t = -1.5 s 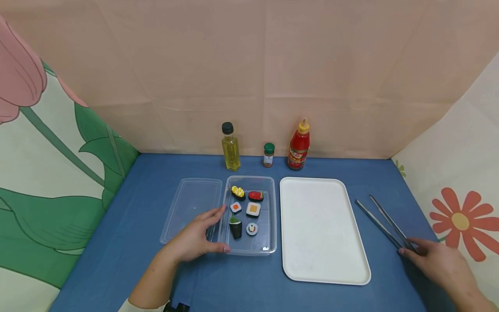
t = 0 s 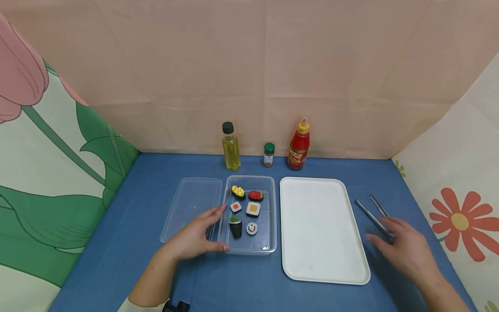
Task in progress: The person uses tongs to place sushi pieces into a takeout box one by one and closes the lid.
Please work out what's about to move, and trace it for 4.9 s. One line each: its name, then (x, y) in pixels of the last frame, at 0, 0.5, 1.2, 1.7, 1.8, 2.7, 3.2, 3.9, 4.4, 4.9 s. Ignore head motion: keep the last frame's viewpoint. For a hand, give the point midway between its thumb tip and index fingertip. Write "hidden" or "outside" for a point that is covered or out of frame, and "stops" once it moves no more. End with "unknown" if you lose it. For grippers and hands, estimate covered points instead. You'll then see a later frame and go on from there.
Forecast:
right hand: (367, 230) (347, 224) (315, 221) (294, 219) (289, 220) (251, 229) (219, 242) (187, 250) (184, 247) (188, 244)

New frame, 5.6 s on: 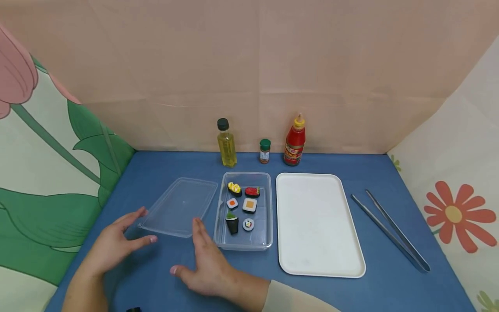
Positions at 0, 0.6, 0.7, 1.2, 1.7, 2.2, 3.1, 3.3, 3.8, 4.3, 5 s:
clear plastic lid: (179, 206) (176, 202) (177, 202) (172, 204) (172, 202) (198, 193) (237, 194) (240, 198) (242, 206) stops
left hand: (148, 222) (142, 211) (142, 210) (135, 204) (131, 200) (161, 194) (203, 190) (207, 192) (214, 196) (216, 196) (217, 199)
right hand: (180, 240) (190, 222) (192, 219) (200, 213) (215, 206) (238, 203) (261, 203) (264, 204) stops

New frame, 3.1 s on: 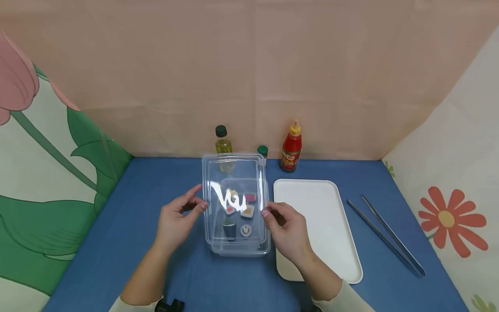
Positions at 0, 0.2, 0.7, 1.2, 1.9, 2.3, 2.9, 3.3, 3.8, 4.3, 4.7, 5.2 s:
clear plastic lid: (235, 199) (238, 203) (240, 211) (241, 214) stops
left hand: (201, 195) (205, 197) (212, 201) (214, 202) (215, 205) (216, 205) (216, 211) (217, 220) (216, 221) (216, 219) (220, 200) (225, 192)
right hand: (259, 208) (262, 209) (263, 210) (263, 211) (263, 212) (264, 213) (261, 218) (259, 223) (259, 225) (260, 221) (258, 198) (255, 189)

